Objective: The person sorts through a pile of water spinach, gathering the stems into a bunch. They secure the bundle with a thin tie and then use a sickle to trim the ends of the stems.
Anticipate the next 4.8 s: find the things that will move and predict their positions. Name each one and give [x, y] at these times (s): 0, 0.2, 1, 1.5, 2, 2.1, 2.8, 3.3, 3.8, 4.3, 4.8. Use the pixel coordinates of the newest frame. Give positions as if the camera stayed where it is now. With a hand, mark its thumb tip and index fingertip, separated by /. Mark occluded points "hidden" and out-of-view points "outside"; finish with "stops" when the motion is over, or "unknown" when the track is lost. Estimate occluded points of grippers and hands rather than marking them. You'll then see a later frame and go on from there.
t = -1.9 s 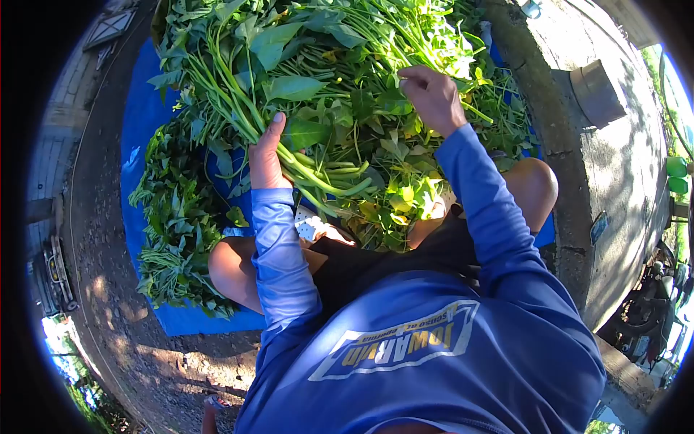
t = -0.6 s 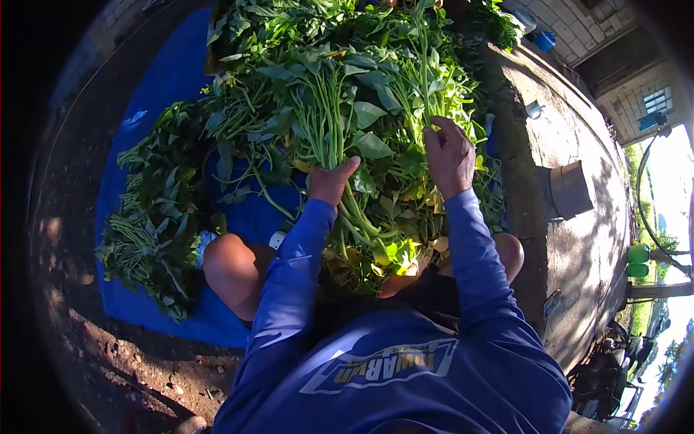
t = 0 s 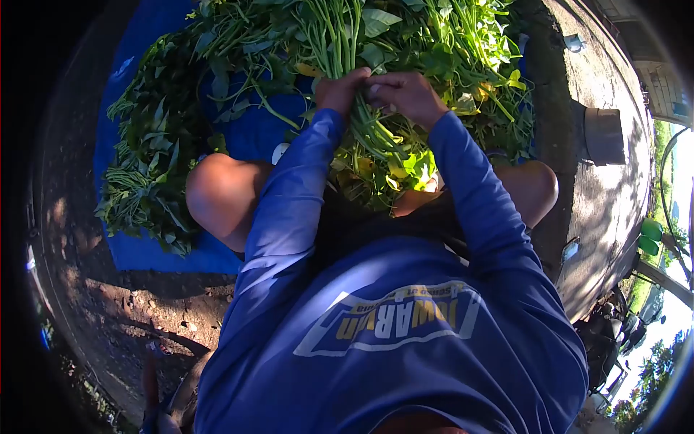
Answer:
bunch of water spinach: [338, 54] [326, 50] [296, 32] [313, 24] [312, 28] [313, 28] [342, 21] [346, 23] [343, 48] [301, 29] [317, 36]
left hand: [365, 75]/[363, 80] [356, 54]/[356, 58] [326, 43]/[320, 40] [346, 44]/[341, 42] [346, 49]/[341, 45] [345, 50]/[340, 44] [370, 49]/[364, 45] [377, 50]/[368, 45] [365, 65]/[369, 70] [339, 53]/[325, 43] [351, 58]/[344, 57]
right hand: [377, 89]/[372, 87] [420, 76]/[413, 61] [482, 70]/[477, 62] [484, 42]/[487, 42] [492, 42]/[486, 35] [486, 43]/[482, 41] [518, 13]/[517, 11] [529, 42]/[536, 35] [377, 98]/[382, 90] [474, 49]/[474, 47] [442, 61]/[443, 54]

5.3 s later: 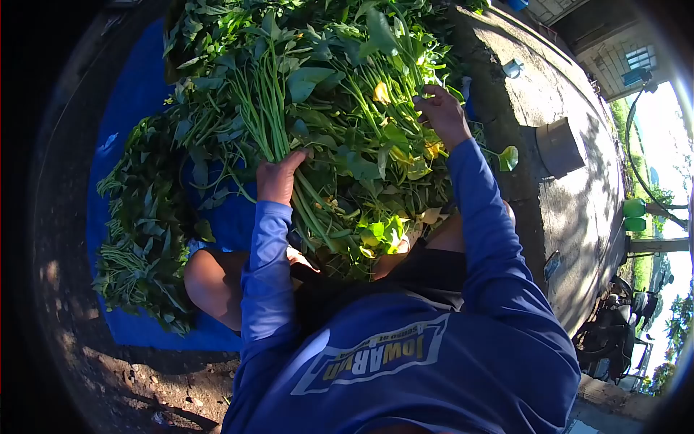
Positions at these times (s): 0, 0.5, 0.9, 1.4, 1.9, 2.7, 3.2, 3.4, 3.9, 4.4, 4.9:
bunch of water spinach: [270, 132] [277, 133] [283, 134] [300, 135] [299, 148] [260, 139] [265, 135] [264, 141] [257, 126] [242, 149] [255, 138]
leafy water spinach stem: [410, 76] [420, 90] [409, 99] [377, 87] [333, 140] hidden hidden hidden hidden hidden hidden
left hand: [301, 153]/[298, 145] [310, 154]/[303, 146] [314, 158]/[310, 151] [326, 153]/[313, 148] [328, 160]/[327, 162] [287, 139]/[283, 130] [292, 136]/[289, 128] [295, 140]/[291, 131] [295, 147]/[290, 147] [265, 141]/[266, 140] [285, 138]/[279, 131]
right hand: [412, 101]/[417, 94] [422, 104]/[425, 95] [409, 119]/[408, 112] [386, 122]/[390, 104] [332, 182]/[341, 152] [373, 214]/[374, 206] [365, 213]/[358, 198] [349, 214]/[344, 205] [345, 200]/[344, 195] [378, 220]/[376, 215] [341, 222]/[330, 211]

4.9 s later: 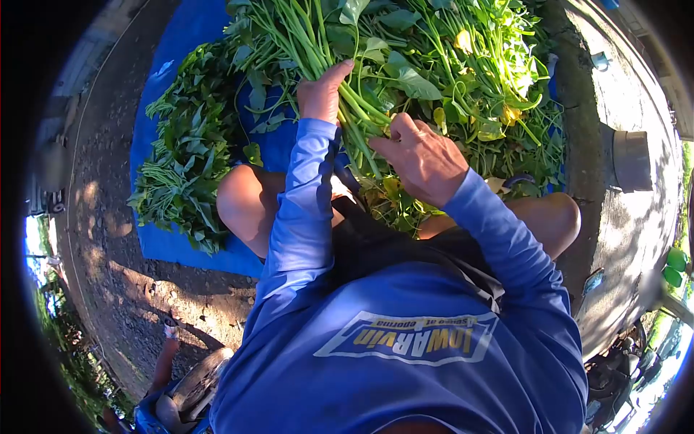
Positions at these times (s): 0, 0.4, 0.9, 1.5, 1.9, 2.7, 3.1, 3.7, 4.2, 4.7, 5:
bunch of water spinach: [314, 60] [325, 68] [302, 59] [315, 55] [321, 54] [331, 57] [340, 56] [364, 61] [372, 75] [371, 74] [365, 73]
leafy water spinach stem: hidden hidden hidden hidden hidden [499, 50] [505, 58] [493, 10] [389, 64] hidden hidden
left hand: [349, 63]/[343, 56] [357, 71]/[354, 68] [334, 57]/[331, 54] [349, 67]/[347, 64] [354, 69]/[351, 65] [363, 74]/[360, 64] [365, 79]/[369, 75] [391, 85]/[387, 82] [397, 94]/[390, 89] [395, 93]/[392, 92] [390, 93]/[390, 90]
right hand: [397, 163]/[386, 148] [398, 171]/[404, 165] [450, 191]/[448, 182] [473, 67]/[476, 57] [431, 51]/[442, 44] [496, 27]/[492, 27] [508, 48]/[504, 41] [487, 10]/[499, 2] [387, 65]/[389, 57] [415, 107]/[414, 96] [438, 150]/[433, 141]

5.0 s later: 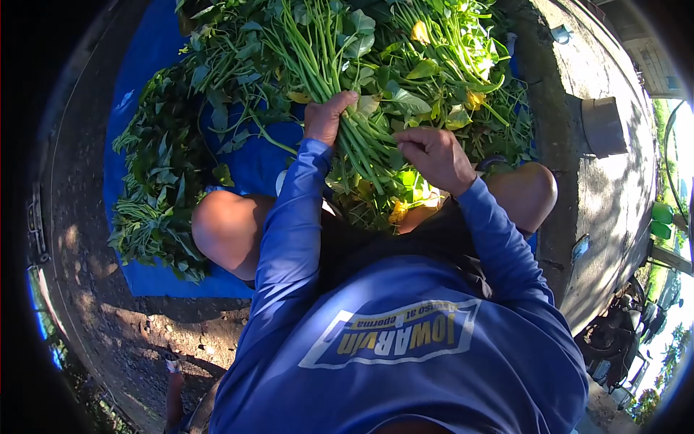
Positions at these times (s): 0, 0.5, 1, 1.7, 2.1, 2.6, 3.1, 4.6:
bunch of water spinach: [323, 79] [326, 76] [316, 74] [300, 65] [299, 60] [297, 59] [296, 59] [333, 72]
water spinach stem with yellow leaves: hidden hidden hidden hidden [437, 18] [474, 7] outside hidden
left hand: [351, 95]/[350, 92] [355, 92]/[351, 85] [343, 88]/[338, 75] [331, 81]/[323, 69] [329, 77]/[325, 70] [327, 81]/[325, 73] [324, 85]/[323, 78] [352, 88]/[356, 86]
right hand: [406, 147]/[400, 138] [372, 129]/[373, 110] [394, 186]/[389, 177] [435, 36]/[435, 36] [442, 30]/[444, 31] [483, 14]/[475, 11] outside [383, 135]/[371, 108]

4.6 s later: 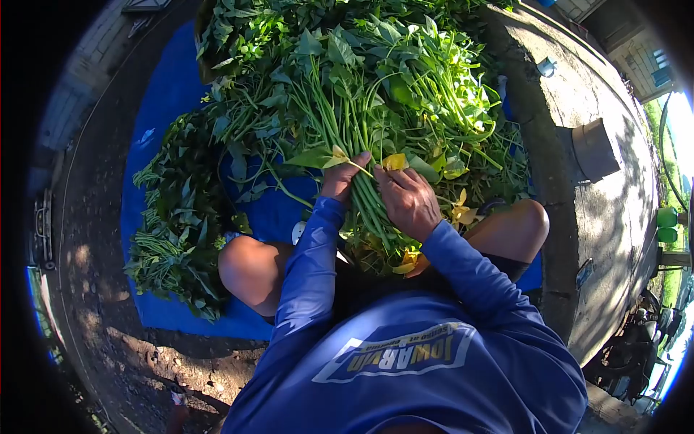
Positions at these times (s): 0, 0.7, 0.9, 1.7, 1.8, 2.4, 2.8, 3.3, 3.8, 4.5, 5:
bunch of water spinach: [345, 136] [340, 136] [347, 139] [348, 138] [342, 137] [343, 135] [328, 129] [338, 130] [350, 133] [358, 132] [364, 134]
left hand: [362, 149]/[364, 147] [365, 147]/[361, 144] [370, 152]/[366, 146] [372, 147]/[368, 142] [368, 148]/[362, 142] [366, 146]/[362, 140] [357, 138]/[350, 128] [366, 143]/[356, 129] [372, 145]/[370, 140] [382, 159]/[377, 146] [382, 153]/[376, 147]
right hand: [389, 190]/[378, 167] [474, 184]/[474, 169] [451, 191]/[448, 181] [418, 203]/[420, 201] [427, 194]/[425, 197] [427, 209]/[426, 198] [425, 203]/[423, 195] [413, 246]/[419, 243] [392, 168]/[392, 153] [379, 141]/[380, 145] [395, 160]/[398, 158]

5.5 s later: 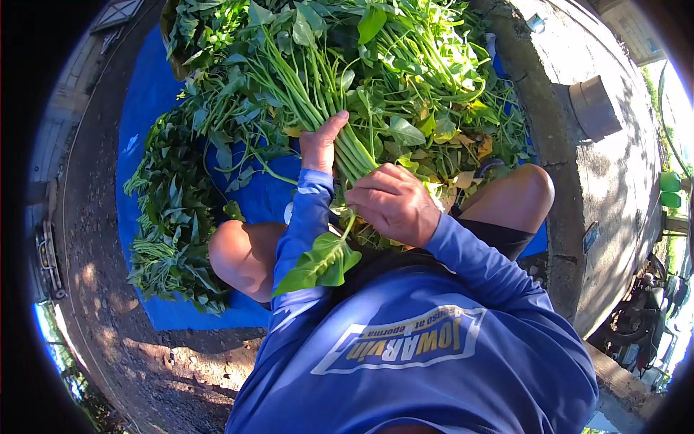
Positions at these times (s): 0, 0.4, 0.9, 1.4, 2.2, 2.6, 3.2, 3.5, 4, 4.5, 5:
bunch of water spinach: [319, 106] [326, 108] [312, 110] [313, 122] [312, 125] [315, 126] [327, 114] [323, 110] [321, 110] [326, 112] [317, 112]
leafy water spinach stem: hidden hidden [440, 44] [338, 112] hidden hidden hidden hidden hidden hidden hidden
left hand: [344, 116]/[336, 103] [350, 117]/[348, 109] [339, 123]/[337, 121] [333, 128]/[347, 132] [332, 136]/[337, 135] [331, 133]/[336, 131] [350, 129]/[344, 122] [352, 130]/[343, 122] [346, 128]/[342, 126] [329, 120]/[335, 127] [334, 126]/[336, 135]
right hand: [363, 208]/[355, 198] [393, 182]/[398, 170] [464, 132]/[465, 118] [362, 155]/[366, 141] [336, 128]/[337, 129] [368, 144]/[367, 144] [375, 111]/[377, 109] [341, 103]/[346, 102] [337, 95]/[344, 95] [349, 90]/[357, 79] [320, 93]/[332, 79]

